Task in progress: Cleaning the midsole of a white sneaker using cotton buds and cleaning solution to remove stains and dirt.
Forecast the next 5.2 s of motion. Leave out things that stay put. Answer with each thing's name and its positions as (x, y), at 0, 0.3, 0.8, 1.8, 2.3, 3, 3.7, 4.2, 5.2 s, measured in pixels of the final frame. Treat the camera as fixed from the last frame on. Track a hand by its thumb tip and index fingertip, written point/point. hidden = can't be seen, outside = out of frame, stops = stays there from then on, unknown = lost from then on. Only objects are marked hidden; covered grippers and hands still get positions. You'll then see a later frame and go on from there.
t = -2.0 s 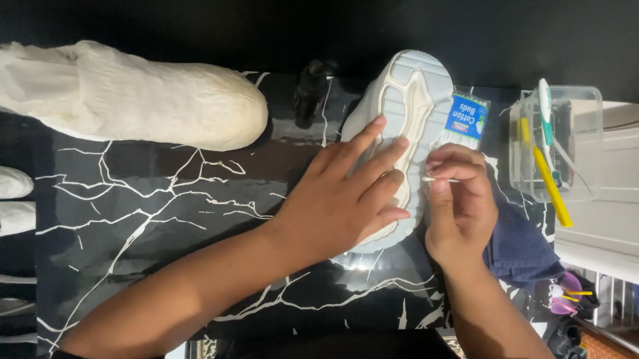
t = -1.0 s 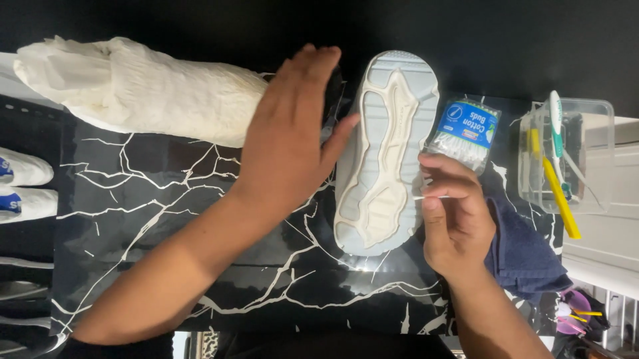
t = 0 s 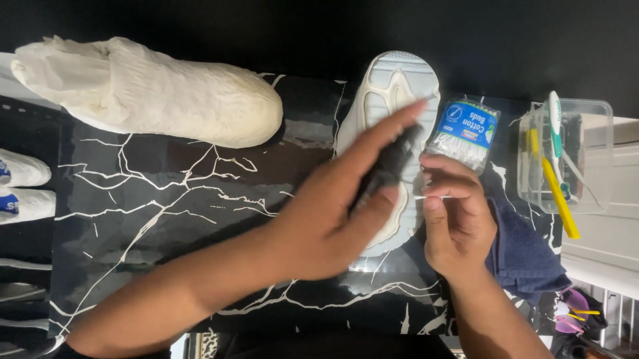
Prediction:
small black spray bottle: (387, 170) (398, 181) (400, 194) (410, 204) (408, 205) (408, 205) (407, 206) (407, 207) (411, 211)
white cotton bud: (432, 197) (434, 198) (450, 193) stops
left hand: (399, 195)/(420, 111) (410, 202)/(432, 138) (417, 209)/(441, 150) (421, 215)/(446, 166) (420, 217)/(444, 171) (420, 219)/(444, 169) (419, 220)/(441, 179) (421, 221)/(441, 178) (418, 226)/(446, 173)
right hand: (433, 196)/(426, 192) (434, 197)/(428, 193) (447, 193)/(446, 189) (446, 187)/(445, 185) (441, 189)/(446, 185) (442, 189)/(444, 187) (443, 190)/(442, 188) stops

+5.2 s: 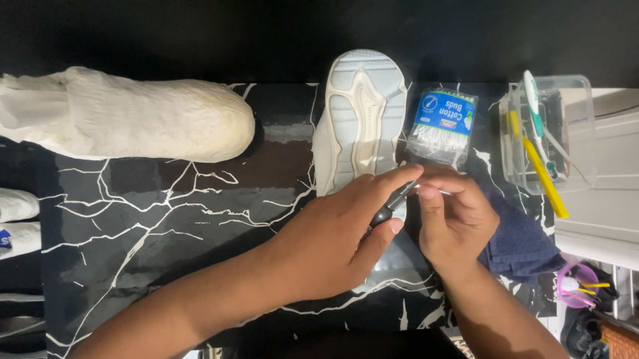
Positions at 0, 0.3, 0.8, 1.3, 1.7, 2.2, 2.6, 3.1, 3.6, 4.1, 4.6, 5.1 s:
white sneaker with pale blue sole: (360, 150) (360, 150) (360, 150) (360, 150) (362, 154) (362, 156) (355, 162) (350, 162) (352, 161) (352, 162) (357, 163) (359, 162)
small black spray bottle: (383, 212) (328, 142) (277, 106) (282, 104) stops
white cotton bud: (432, 190) (436, 187) (436, 188) (438, 187) (439, 180) (414, 237) (373, 250) (362, 246) (364, 252) (365, 258) (377, 253) (391, 247)
left hand: (394, 226)/(417, 170) (355, 158)/(351, 88) (301, 110)/(276, 84) (384, 205)/(412, 179) (371, 184)/(403, 142) (373, 190)/(402, 159) (375, 190)/(406, 157) stops
right hand: (425, 185)/(422, 183) (430, 186)/(427, 184) (430, 185)/(428, 186) (433, 184)/(435, 181) (431, 175)/(433, 173) (404, 242)/(404, 238) (371, 251)/(374, 245) (365, 252)/(380, 262) (361, 246)/(361, 243) (368, 260)/(368, 256) (379, 262)/(390, 264) (393, 254)/(398, 249)

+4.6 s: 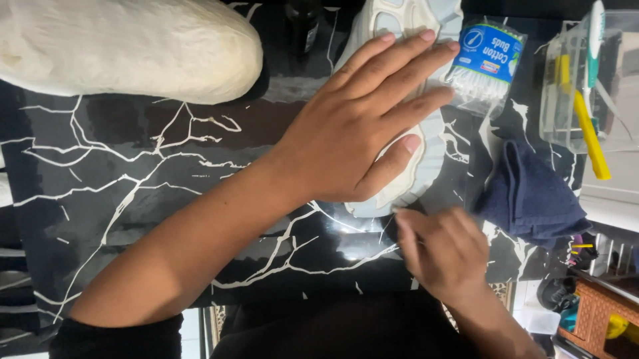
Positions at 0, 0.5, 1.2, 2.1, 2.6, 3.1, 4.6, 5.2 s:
white cotton bud: (398, 211) (415, 205) (440, 196) (404, 211) (403, 211) hidden hidden hidden
left hand: (422, 139)/(453, 96) (421, 139)/(454, 96) (420, 139)/(452, 96) (419, 140)/(449, 98) (422, 140)/(450, 96) (422, 140)/(449, 96) (422, 141)/(453, 94) (404, 140)/(455, 91)
right hand: (400, 222)/(412, 224) (415, 213)/(422, 207) (442, 199)/(445, 194) (407, 215)/(408, 213) (405, 216)/(406, 214) (394, 224)/(394, 219) (379, 190)/(392, 204) (382, 203)/(391, 201)

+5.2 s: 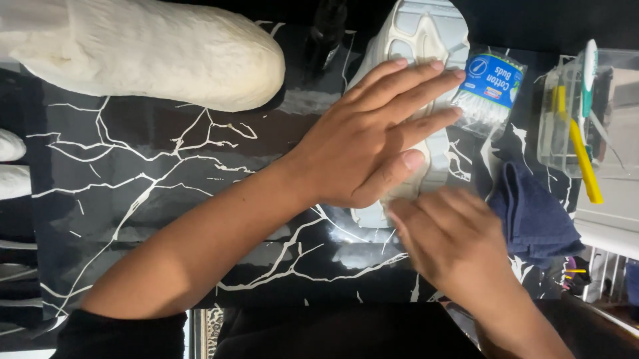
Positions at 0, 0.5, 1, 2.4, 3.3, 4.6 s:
white cotton bud: hidden hidden (475, 145) (475, 156) (438, 153) (468, 147)
left hand: (416, 155)/(463, 113) (409, 146)/(455, 122) (411, 150)/(453, 121) (436, 166)/(449, 127) (432, 148)/(422, 148) (423, 153)/(437, 134)
right hand: (390, 214)/(398, 212) (374, 201)/(381, 204) (469, 140)/(463, 141) (462, 157)/(458, 156) (435, 154)/(433, 150) (461, 145)/(458, 141)

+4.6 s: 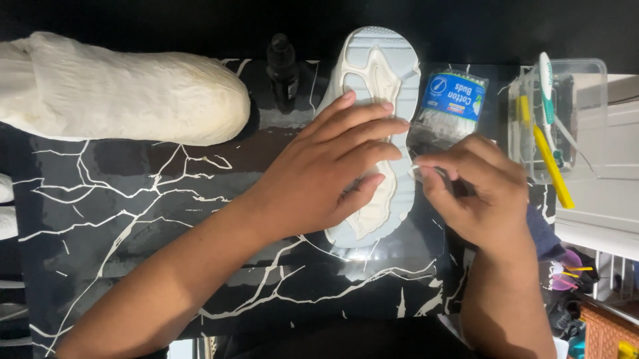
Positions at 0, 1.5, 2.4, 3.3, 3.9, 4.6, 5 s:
white cotton bud: (428, 168) (421, 175) (407, 171) (439, 178) (401, 179) (402, 183) (413, 169)
left hand: (383, 177)/(393, 159) (385, 178)/(398, 139) (378, 205)/(403, 133) (377, 206)/(401, 132) (360, 232)/(392, 135) (356, 238)/(361, 146) (360, 226)/(373, 115)
right hand: (422, 166)/(419, 162) (422, 178)/(417, 173) (404, 174)/(404, 166) (431, 181)/(430, 176) (398, 185)/(397, 178) (396, 187)/(394, 182) (411, 171)/(413, 169)

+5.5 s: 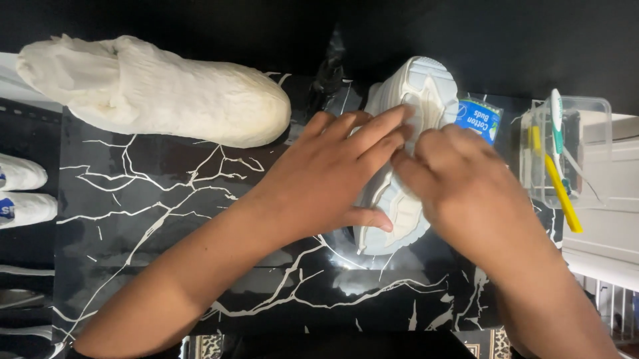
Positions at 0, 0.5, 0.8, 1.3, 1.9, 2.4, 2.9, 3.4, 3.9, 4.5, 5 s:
white sneaker with pale blue sole: (406, 155) (407, 155) (405, 154) (394, 152) (394, 153) (394, 145) stops
small black spray bottle: (326, 83) (326, 83) (326, 83) (326, 83) (326, 83) (331, 82) (336, 81) (337, 85) (408, 177) (417, 199) (415, 201)
white cotton bud: (430, 187) (419, 195) (466, 155) (446, 169) (445, 171) (440, 178) (443, 177) (442, 176) (445, 177) (457, 186) (456, 189)
left hand: (385, 232)/(399, 136) (383, 229)/(406, 128) (373, 231)/(395, 131) (356, 224)/(379, 130) (356, 224)/(375, 129) (393, 163)/(371, 77) (335, 97)/(335, 49) (341, 102)/(335, 25) (432, 193)/(448, 119) (443, 210)/(453, 161) (438, 211)/(452, 163)
right hand: (418, 171)/(405, 155) (422, 195)/(420, 195) (460, 151)/(459, 153) (441, 167)/(437, 167) (438, 167)/(434, 167) (435, 173)/(431, 171) (437, 172)/(432, 168) (435, 173)/(431, 169) (439, 173)/(435, 171) (455, 183)/(454, 177) (448, 185)/(451, 181)

